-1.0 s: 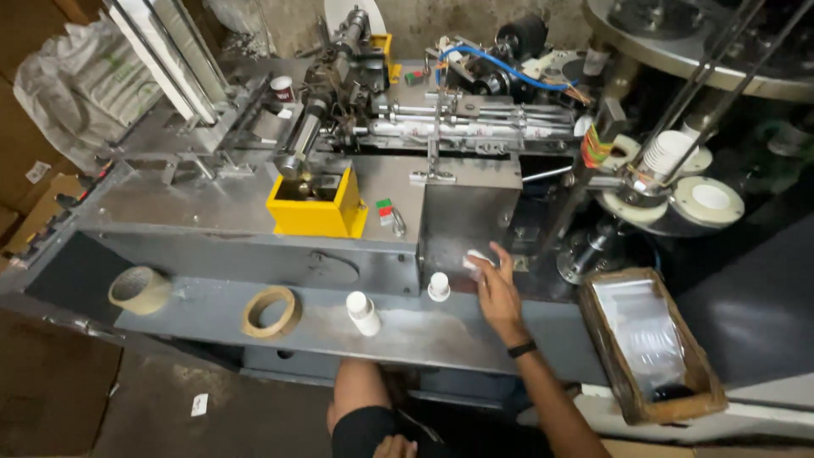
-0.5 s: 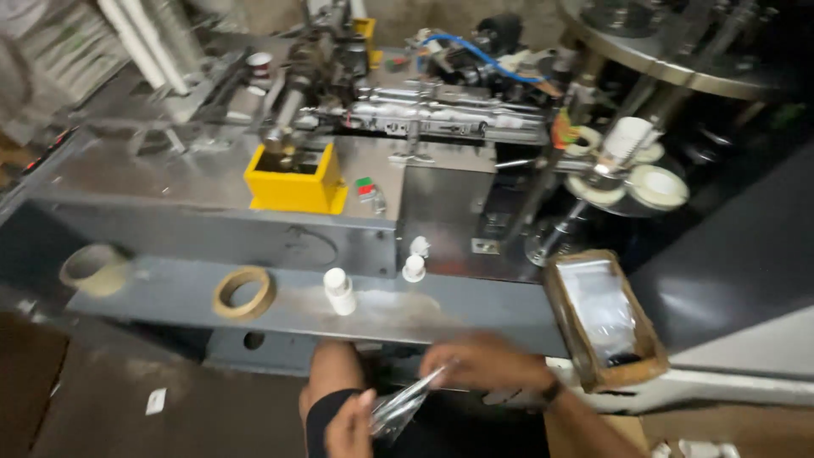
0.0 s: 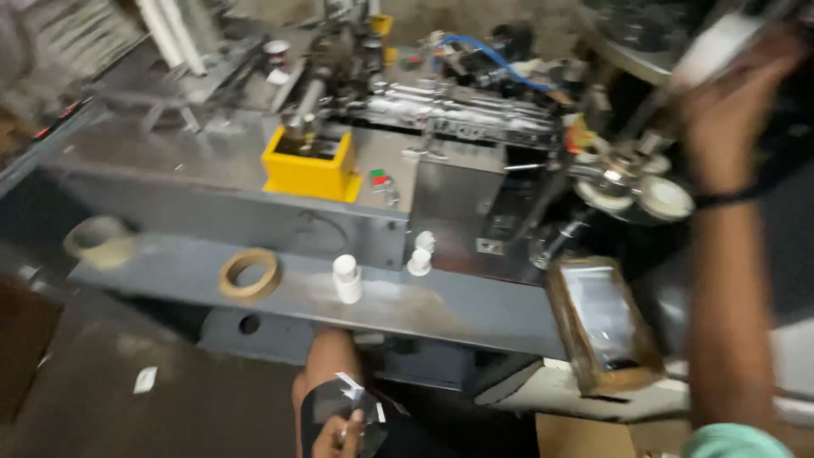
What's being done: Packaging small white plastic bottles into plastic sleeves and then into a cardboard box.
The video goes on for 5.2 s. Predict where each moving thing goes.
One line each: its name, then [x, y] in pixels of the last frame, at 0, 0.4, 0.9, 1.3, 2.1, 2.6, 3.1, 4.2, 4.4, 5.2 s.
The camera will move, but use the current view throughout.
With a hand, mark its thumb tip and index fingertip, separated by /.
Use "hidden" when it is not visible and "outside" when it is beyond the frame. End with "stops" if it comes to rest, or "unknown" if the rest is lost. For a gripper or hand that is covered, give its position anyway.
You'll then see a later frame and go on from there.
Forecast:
clear plastic sleeve: [357, 407] [374, 396] [372, 394] [374, 398] [336, 397] [470, 233] stops
crumpled white cup: [425, 240] [425, 240] [425, 240] [425, 240] [438, 270] [585, 351] hidden hidden hidden hidden
stack of small white cups: [715, 48] [453, 175] [421, 253] [382, 289] [397, 280] stops
small white cup: [418, 262] [418, 262] [418, 262] [381, 300] [397, 295] stops
short stack of small white cups: hidden hidden hidden [629, 151] [629, 151] hidden hidden [665, 134] [695, 105] [401, 274]
left hand: [356, 418]/[349, 438] [379, 412]/[365, 436] [377, 417]/[365, 435] [381, 421]/[368, 433] [325, 391]/[325, 398] [502, 293]/[488, 250] [456, 303]/[471, 271] [422, 400]/[417, 385] [424, 417]/[416, 401] [428, 413]/[420, 399]
right hand: [663, 108]/[739, 65] [450, 206]/[455, 168] [406, 262]/[421, 238] [379, 308]/[381, 275] [435, 272]/[431, 265] [598, 366]/[602, 363] outside [667, 151]/[732, 114] [698, 121]/[740, 83] [390, 296]/[397, 260]

